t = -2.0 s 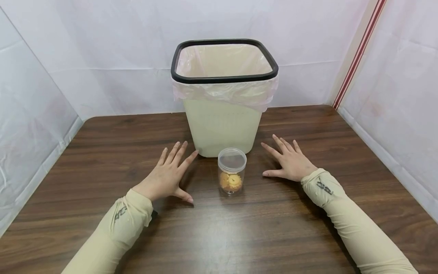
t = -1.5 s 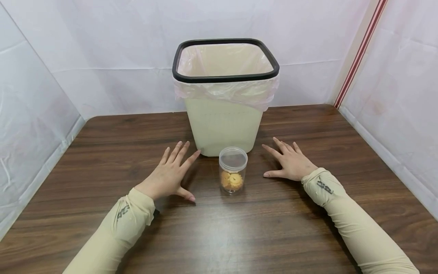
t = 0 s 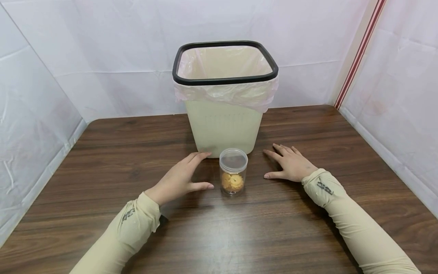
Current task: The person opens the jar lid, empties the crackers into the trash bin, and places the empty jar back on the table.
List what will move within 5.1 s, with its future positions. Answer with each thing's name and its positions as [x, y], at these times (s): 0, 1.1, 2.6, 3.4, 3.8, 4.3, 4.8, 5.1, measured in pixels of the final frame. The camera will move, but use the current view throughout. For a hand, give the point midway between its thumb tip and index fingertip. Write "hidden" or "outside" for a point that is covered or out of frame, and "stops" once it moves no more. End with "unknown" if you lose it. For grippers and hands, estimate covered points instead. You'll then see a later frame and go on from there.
left hand: [208, 168] [217, 170] [226, 171] stops

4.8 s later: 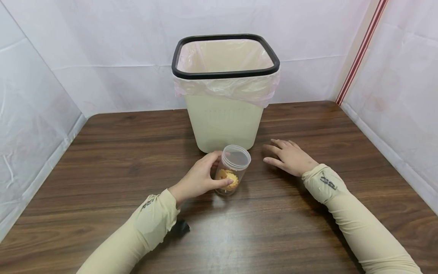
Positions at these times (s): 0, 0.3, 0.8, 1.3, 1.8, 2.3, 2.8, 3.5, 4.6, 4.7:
clear round jar lid: [237, 156] [238, 157] [239, 158] [239, 158] [240, 159] [241, 159] [243, 161] [245, 164] stops
right hand: [258, 152] [256, 151] [252, 149] [249, 149] [246, 149] [246, 148] [242, 152] [239, 158] [236, 163] [237, 164]

